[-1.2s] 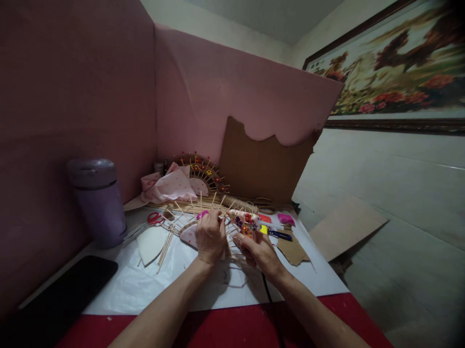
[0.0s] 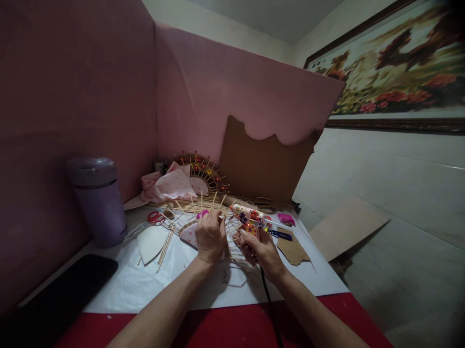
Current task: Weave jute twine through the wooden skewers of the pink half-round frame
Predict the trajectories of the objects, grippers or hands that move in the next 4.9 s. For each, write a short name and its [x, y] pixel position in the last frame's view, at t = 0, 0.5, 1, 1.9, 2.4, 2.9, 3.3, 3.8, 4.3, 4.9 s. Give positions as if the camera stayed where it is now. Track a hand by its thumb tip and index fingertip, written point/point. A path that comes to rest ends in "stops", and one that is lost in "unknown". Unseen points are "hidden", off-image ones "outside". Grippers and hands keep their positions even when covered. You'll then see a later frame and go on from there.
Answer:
floral hot glue gun: [251, 222] [301, 239] [292, 254] [296, 258] stops
jute twine strand: [235, 255] [249, 261] [249, 262] [238, 258] stops
right hand: [243, 229]/[245, 243] [293, 243]/[296, 246] [292, 257]/[295, 254] [232, 219]/[230, 219] [233, 216]/[232, 217] stops

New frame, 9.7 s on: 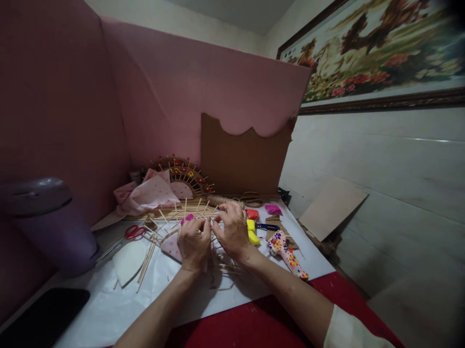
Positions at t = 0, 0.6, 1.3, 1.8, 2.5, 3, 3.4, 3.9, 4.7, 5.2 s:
jute twine strand: [224, 262] [224, 262] [231, 265] [233, 263] [234, 264] [236, 266] [236, 268] [237, 267] [240, 265] [232, 261]
left hand: [208, 220]/[209, 229] [207, 221]/[208, 230] [207, 219]/[207, 232] [205, 217]/[206, 230] [202, 215]/[204, 227] [201, 214]/[202, 225] [202, 215]/[203, 226] [202, 215]/[203, 228] [202, 221]/[206, 221] [201, 221]/[205, 220]
right hand: [215, 221]/[215, 222] [215, 221]/[214, 223] [244, 247]/[244, 252] [247, 269]/[247, 265] [246, 272]/[249, 270] [251, 273]/[253, 280] [253, 280]/[256, 286] [256, 277]/[258, 283] [259, 254]/[258, 254] [227, 233]/[228, 236]

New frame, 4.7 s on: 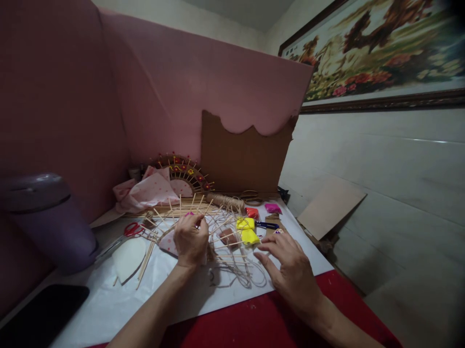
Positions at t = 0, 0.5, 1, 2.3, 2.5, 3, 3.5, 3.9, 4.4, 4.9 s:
jute twine strand: [240, 263] [232, 259] [237, 259] [237, 254] [236, 255] [228, 253] [235, 257] stops
right hand: [259, 252]/[258, 253] [228, 231]/[228, 234] [228, 229]/[228, 235] [236, 211]/[232, 214] [233, 217]/[229, 219] [230, 236]/[227, 236] [241, 227]/[238, 228] [248, 231]/[248, 234] [250, 230]/[246, 232] [246, 231]/[241, 233]

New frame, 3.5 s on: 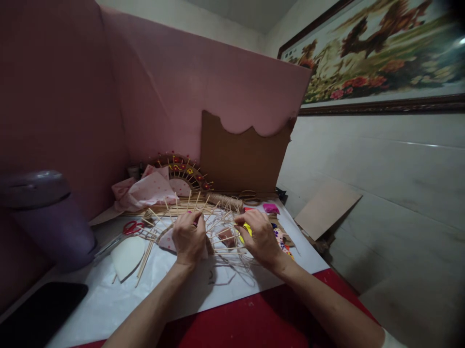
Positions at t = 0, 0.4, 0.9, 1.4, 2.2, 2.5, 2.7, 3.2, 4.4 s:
right hand: [240, 226]/[237, 226] [246, 230]/[246, 232] [248, 228]/[244, 230] [245, 230]/[240, 232] [244, 243]/[243, 247] [253, 245]/[248, 249] [256, 245]/[251, 249] [243, 250]/[241, 252] [232, 242]/[230, 248]

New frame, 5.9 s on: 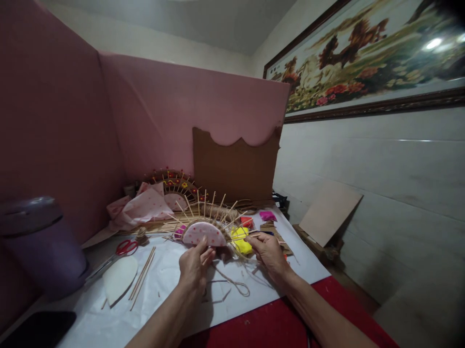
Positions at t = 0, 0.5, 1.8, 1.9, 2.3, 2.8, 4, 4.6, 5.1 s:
pink half-round frame with wooden skewers: [203, 229] [199, 223] [193, 237] [194, 240] [205, 265] [203, 266] stops
jute twine strand: [232, 278] [236, 281] [247, 282] [249, 278] [252, 264] [248, 275] [247, 270] stops
left hand: [209, 240]/[204, 245] [209, 231]/[208, 231] [222, 238]/[227, 236] [223, 239]/[229, 239] [243, 256]/[253, 269] [208, 213]/[214, 209] [218, 220]/[218, 222] [223, 221]/[224, 215] [222, 221]/[223, 210]
right hand: [246, 236]/[247, 240] [247, 237]/[250, 241] [249, 237]/[250, 248] [249, 237]/[250, 246] [249, 237]/[254, 249] stops

